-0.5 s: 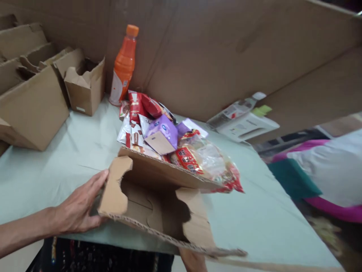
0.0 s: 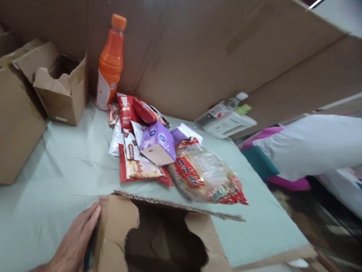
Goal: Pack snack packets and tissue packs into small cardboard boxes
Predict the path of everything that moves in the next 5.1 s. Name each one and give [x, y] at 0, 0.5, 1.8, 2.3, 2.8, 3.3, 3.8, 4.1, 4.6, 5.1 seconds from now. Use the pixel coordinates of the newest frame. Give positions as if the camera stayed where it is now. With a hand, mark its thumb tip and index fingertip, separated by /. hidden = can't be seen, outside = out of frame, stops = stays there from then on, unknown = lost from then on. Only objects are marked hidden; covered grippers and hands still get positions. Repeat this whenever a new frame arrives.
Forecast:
small taped cardboard box: [161, 238] [162, 239] [164, 249] outside outside outside outside outside outside [208, 263]
clear and red rice cracker bag: [206, 175] [206, 175] [206, 175] [219, 172] [269, 256] [168, 241] [159, 241] [173, 253] [205, 253] [205, 253]
left hand: [106, 262]/[99, 210] [95, 261]/[96, 225] unknown

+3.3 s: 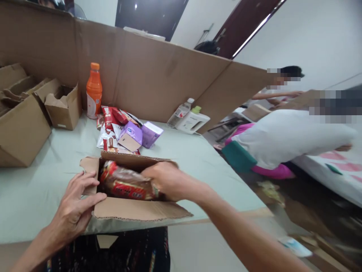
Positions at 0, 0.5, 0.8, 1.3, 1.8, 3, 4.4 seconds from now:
small taped cardboard box: [131, 193] [132, 182] [132, 182] [143, 176] [137, 176] [132, 178] [213, 136]
clear and red rice cracker bag: [129, 184] [123, 183] [128, 183] [140, 177] [140, 177] hidden hidden
left hand: [90, 199]/[107, 198] [93, 197]/[100, 182] [101, 196]/[88, 169] [107, 190]/[115, 182] [110, 193]/[116, 188] [107, 185]/[118, 170] [151, 205]/[162, 192]
right hand: [157, 183]/[153, 190] [141, 180]/[129, 172] [145, 182]/[132, 183] [188, 177]/[179, 168] [165, 184]/[155, 177] [145, 199]/[133, 166] [220, 130]/[231, 131]

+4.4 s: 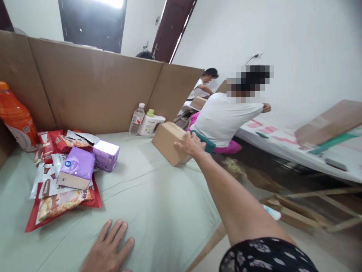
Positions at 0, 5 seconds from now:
purple tissue pack: [76, 168] [119, 216]
left hand: [124, 271]/[134, 242] outside
right hand: [174, 138]/[183, 135] [116, 232]/[104, 157]

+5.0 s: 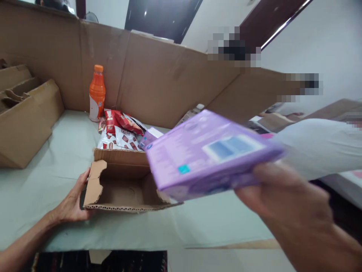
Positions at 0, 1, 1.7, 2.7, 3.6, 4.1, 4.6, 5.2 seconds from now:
small cardboard box with notched flaps: [127, 184] [133, 205] [130, 189] [132, 194] [135, 195] [135, 191] [135, 184] [130, 181]
purple tissue pack: [212, 155] [144, 179] [141, 163] [128, 183] [123, 182] stops
purple tissue pack: [150, 138] [150, 138] [150, 138] [150, 138] [150, 138] [152, 137] [210, 147] [155, 181]
left hand: [94, 206]/[88, 167] [99, 214]/[92, 172] [100, 209]/[91, 170] stops
right hand: [236, 147]/[203, 121] [151, 179]/[159, 156] [141, 155]/[154, 147] [141, 188]/[123, 185] [137, 166]/[133, 158] [152, 140]/[157, 130] [213, 159]/[204, 136] [162, 187]/[154, 175]

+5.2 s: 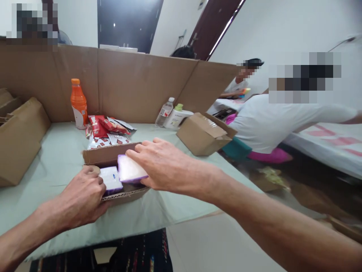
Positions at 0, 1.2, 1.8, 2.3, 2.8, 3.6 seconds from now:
small cardboard box with notched flaps: [116, 175] [115, 176] [115, 176] [110, 177] [157, 183] [232, 159]
purple tissue pack: [132, 169] [128, 175] [128, 175] hidden hidden hidden
left hand: [109, 199]/[99, 198] [84, 200]/[85, 175] [90, 182]/[85, 160] [83, 185]/[92, 172] [126, 182]/[138, 171] [154, 220]/[161, 203]
right hand: [140, 174]/[133, 165] [154, 177]/[146, 153] [136, 162]/[134, 136] [132, 195]/[124, 169] [173, 205]/[161, 174] [244, 161]/[260, 151]

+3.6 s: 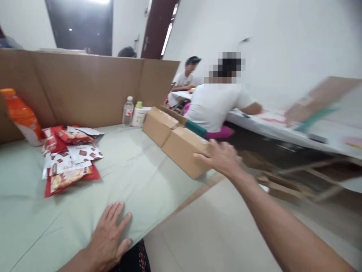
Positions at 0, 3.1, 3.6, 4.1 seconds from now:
small cardboard box with notched flaps: [188, 151] [169, 163] stops
red snack packet: [75, 136] [75, 136] [82, 115] hidden
left hand: [127, 240]/[132, 217] outside unknown
right hand: [196, 152]/[205, 140] [85, 150]/[82, 146] [80, 129]/[78, 128] unknown

